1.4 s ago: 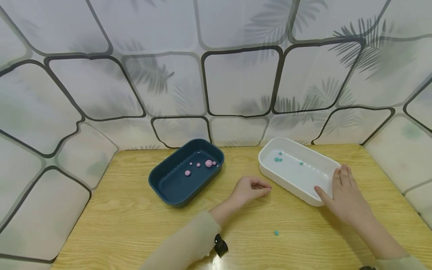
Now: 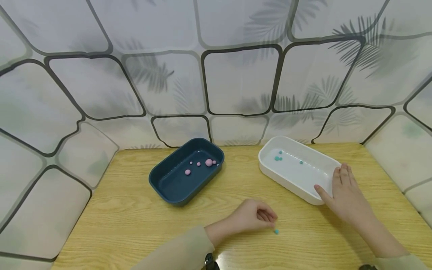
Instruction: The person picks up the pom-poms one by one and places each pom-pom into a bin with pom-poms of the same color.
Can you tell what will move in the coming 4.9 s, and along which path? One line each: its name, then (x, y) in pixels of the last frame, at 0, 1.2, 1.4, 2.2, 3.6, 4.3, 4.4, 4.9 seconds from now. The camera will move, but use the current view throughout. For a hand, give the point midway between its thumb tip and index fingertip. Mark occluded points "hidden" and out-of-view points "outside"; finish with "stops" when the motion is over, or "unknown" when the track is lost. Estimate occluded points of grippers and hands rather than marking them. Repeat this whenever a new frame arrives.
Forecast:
small teal pom-pom: (277, 232) (276, 232) (276, 232) (278, 222) (285, 169) (285, 157) stops
left hand: (276, 222) (278, 233) (277, 233) (277, 221) (285, 170) (286, 157) stops

